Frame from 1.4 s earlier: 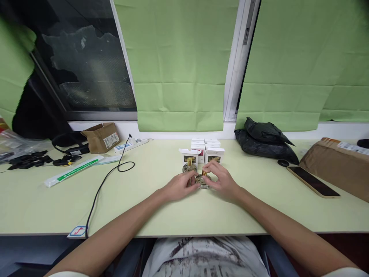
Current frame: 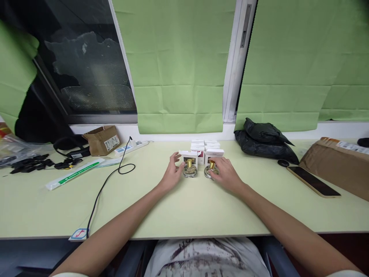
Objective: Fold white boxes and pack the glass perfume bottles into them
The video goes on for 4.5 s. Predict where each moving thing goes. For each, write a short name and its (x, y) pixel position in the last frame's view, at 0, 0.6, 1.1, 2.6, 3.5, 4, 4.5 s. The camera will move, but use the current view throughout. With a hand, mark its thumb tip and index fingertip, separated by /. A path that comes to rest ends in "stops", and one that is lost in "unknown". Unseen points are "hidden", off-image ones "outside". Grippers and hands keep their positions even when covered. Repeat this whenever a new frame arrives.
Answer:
round glass perfume bottle: (190, 171) (192, 172) (194, 178) (194, 182) (200, 169) stops
white perfume box with dark gold picture: (189, 158) (189, 163) (195, 166) (185, 166) (194, 173) (196, 174) (197, 173)
left hand: (184, 162)/(179, 153) (194, 173)/(188, 163) (193, 172)/(194, 164) (177, 169)/(183, 161) (185, 173)/(193, 167) (188, 175)/(195, 166) (186, 175)/(192, 165)
right hand: (210, 170)/(208, 161) (205, 178)/(199, 172) (201, 183)/(197, 173) (197, 187)/(197, 180) (206, 174)/(205, 166) (204, 174)/(201, 167) (207, 171)/(203, 164)

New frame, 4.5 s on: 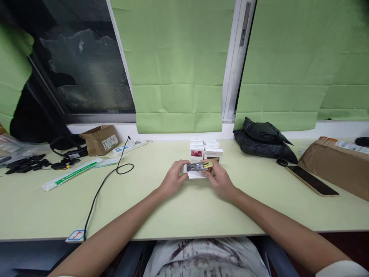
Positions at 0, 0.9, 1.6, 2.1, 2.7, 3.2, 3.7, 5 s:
white perfume box with dark gold picture: (196, 172) (196, 174) (196, 179) (197, 182) (197, 182) (197, 182) (196, 182) (195, 177)
left hand: (184, 174)/(191, 165) (186, 174)/(190, 167) (196, 172)/(197, 166) (198, 177)/(195, 172) (198, 177)/(195, 171) (197, 178)/(195, 171) (197, 178)/(196, 170) (194, 175)/(188, 163)
right hand: (206, 170)/(202, 164) (202, 175)/(200, 167) (208, 169)/(205, 153) (207, 173)/(201, 158) (205, 173)/(199, 159) (205, 173)/(197, 160) (205, 176)/(195, 164) (207, 175)/(201, 165)

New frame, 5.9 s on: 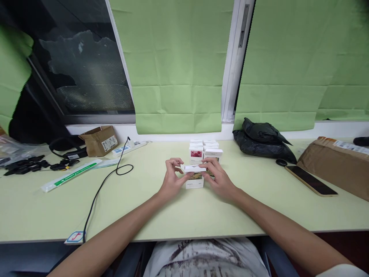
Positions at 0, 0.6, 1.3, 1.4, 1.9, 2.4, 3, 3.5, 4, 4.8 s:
left hand: (191, 172)/(178, 167) (192, 173)/(189, 169) (192, 173)/(189, 169) (192, 173)/(189, 169) (187, 168)/(189, 168) (187, 170)/(188, 163) (193, 174)/(188, 167) (201, 186)/(200, 171) (196, 186)/(199, 168) (199, 188)/(198, 172)
right hand: (204, 173)/(199, 168) (205, 173)/(199, 168) (202, 174)/(203, 167) (202, 175)/(201, 168) (208, 168)/(201, 168) (207, 169)/(203, 169) (206, 170)/(201, 165) (205, 174)/(198, 168) (204, 176)/(200, 172) (202, 177)/(201, 176)

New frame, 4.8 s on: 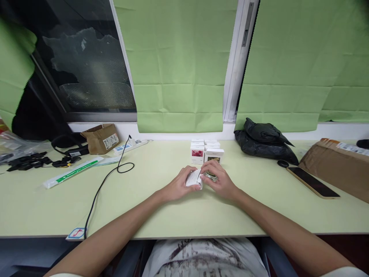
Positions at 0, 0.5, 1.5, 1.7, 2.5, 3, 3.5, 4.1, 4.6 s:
white perfume box with dark gold picture: (194, 178) (194, 179) (195, 178) (195, 178) (195, 175) (192, 170) (185, 160) (193, 159) (197, 159)
left hand: (200, 187)/(199, 172) (200, 187)/(200, 172) (202, 195)/(199, 169) (202, 194)/(200, 169) (188, 168)/(192, 165) (192, 171)/(188, 160) (180, 163)/(177, 152) (186, 168)/(185, 158) (189, 169)/(188, 160)
right hand: (203, 177)/(202, 175) (202, 177)/(201, 176) (200, 180)/(202, 171) (201, 180)/(200, 171) (206, 172)/(201, 165) (206, 171)/(203, 161) (220, 158)/(223, 152) (219, 162)/(219, 155) (218, 161)/(218, 156)

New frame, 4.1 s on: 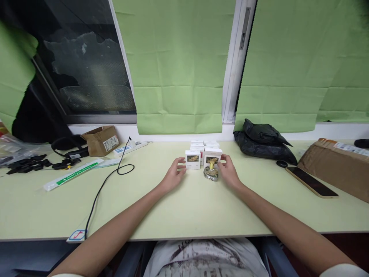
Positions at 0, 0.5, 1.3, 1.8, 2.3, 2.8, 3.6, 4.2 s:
gold bottle cap: (212, 165) (212, 165) (212, 165) (212, 165) (212, 165) (212, 164) (221, 166) (212, 171)
round glass perfume bottle: (211, 173) (211, 173) (211, 173) (211, 173) (211, 173) (212, 171) (208, 166) (201, 171)
white perfume box with dark gold picture: (212, 159) (213, 159) (221, 149) (200, 168) (196, 166) (196, 169) (198, 172) (199, 175)
left hand: (186, 169)/(185, 160) (189, 170)/(188, 162) (189, 168)/(190, 165) (195, 176)/(191, 159) (191, 171)/(190, 165) (185, 173)/(190, 165) (187, 174)/(192, 168) (188, 175)/(193, 169)
right hand: (219, 162)/(219, 156) (218, 162)/(217, 157) (225, 155)/(229, 149) (208, 174)/(207, 164) (216, 162)/(214, 157) (209, 170)/(212, 169) (212, 168)/(213, 162) (205, 177)/(204, 168)

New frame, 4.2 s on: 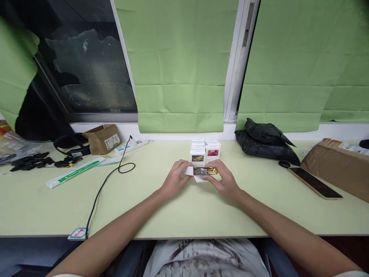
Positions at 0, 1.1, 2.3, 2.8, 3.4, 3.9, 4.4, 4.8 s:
gold bottle cap: (213, 171) (196, 173) hidden hidden hidden (201, 164) stops
left hand: (189, 175)/(194, 168) (192, 178)/(197, 169) (198, 179)/(197, 165) (200, 183)/(199, 166) (201, 180)/(198, 168) (199, 177)/(197, 166) (195, 173)/(191, 162) (196, 174)/(192, 160)
right hand: (206, 176)/(205, 168) (211, 176)/(203, 170) (202, 186)/(199, 169) (204, 180)/(200, 169) (204, 179)/(200, 169) (206, 172)/(208, 156) (209, 168)/(209, 162) (208, 169)/(210, 158)

